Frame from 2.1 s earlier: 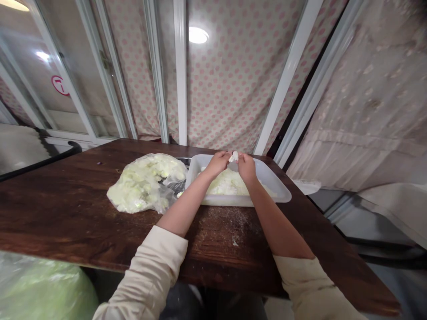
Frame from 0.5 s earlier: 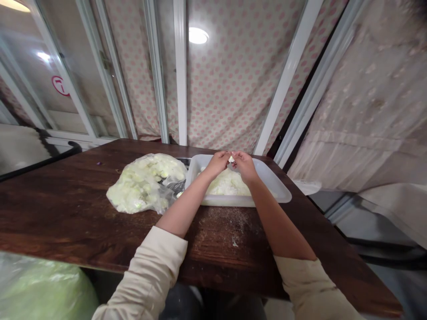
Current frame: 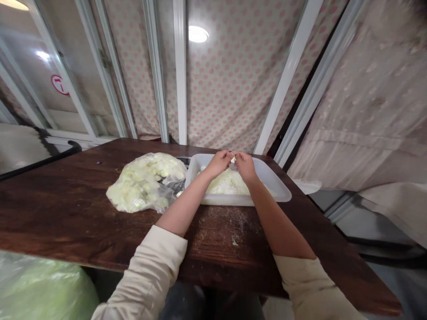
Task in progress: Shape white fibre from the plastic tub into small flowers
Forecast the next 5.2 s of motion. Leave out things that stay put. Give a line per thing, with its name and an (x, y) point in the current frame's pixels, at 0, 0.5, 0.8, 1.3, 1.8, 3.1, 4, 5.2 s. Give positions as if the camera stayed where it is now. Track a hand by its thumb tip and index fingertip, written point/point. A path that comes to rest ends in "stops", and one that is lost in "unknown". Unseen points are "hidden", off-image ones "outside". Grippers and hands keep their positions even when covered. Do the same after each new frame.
left hand: (236, 153)/(231, 160) (232, 151)/(230, 159) (230, 148)/(230, 159) (235, 153)/(230, 160) (234, 152)/(232, 159) (230, 153)/(228, 159) (233, 153)/(227, 161) (234, 165)/(230, 161)

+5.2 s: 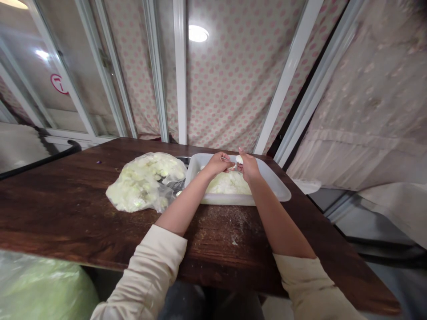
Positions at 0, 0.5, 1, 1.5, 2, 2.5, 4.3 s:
small white fibre tuft: (238, 160) (234, 158) (232, 156) (228, 153) (231, 155) stops
left hand: (234, 165)/(230, 161) (240, 159)/(234, 166) (235, 154)/(228, 160) (230, 150)/(225, 158) (234, 153)/(230, 161) (234, 152)/(232, 154) (226, 149)/(225, 155)
right hand: (238, 147)/(240, 157) (236, 148)/(239, 161) (244, 146)/(240, 159) (236, 147)/(233, 158) (231, 150)/(230, 157) (234, 150)/(232, 156) (232, 152)/(236, 156)

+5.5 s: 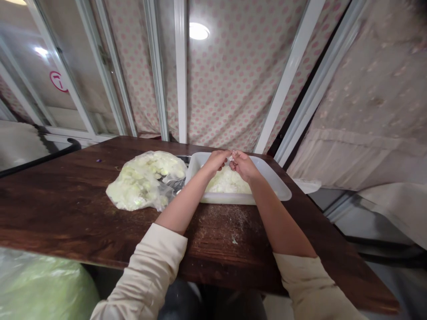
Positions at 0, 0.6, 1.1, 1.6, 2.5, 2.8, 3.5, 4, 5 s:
left hand: (232, 151)/(228, 158) (223, 149)/(223, 154) unknown

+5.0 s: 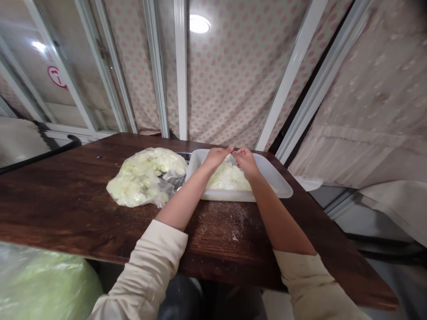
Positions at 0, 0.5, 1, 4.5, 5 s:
pale yellow-white fibre wad: hidden hidden hidden (179, 188) (187, 169)
left hand: (233, 148)/(223, 156) (228, 144)/(224, 157) (224, 148)/(224, 156) (177, 184)/(176, 182) unknown

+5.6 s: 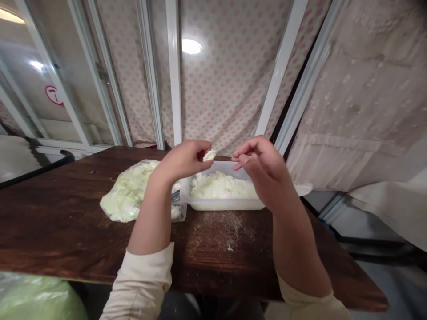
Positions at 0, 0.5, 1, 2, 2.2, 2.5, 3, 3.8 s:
pale yellow-white fibre wad: (209, 156) (233, 151) (231, 156) (232, 154) (232, 158) (223, 189) (222, 193) (217, 190)
left hand: (208, 162)/(202, 163) (229, 156)/(228, 153) (229, 156)/(229, 156) (226, 157)/(228, 159) (226, 163)/(229, 164) (223, 194)/(222, 192) (220, 197)/(223, 198) (210, 187)/(213, 187)
right hand: (241, 156)/(238, 159) (231, 157)/(224, 142) (231, 158)/(222, 138) (232, 159)/(220, 141) (234, 164)/(220, 154) (226, 192)/(217, 178) (224, 199)/(215, 183) (225, 197)/(215, 192)

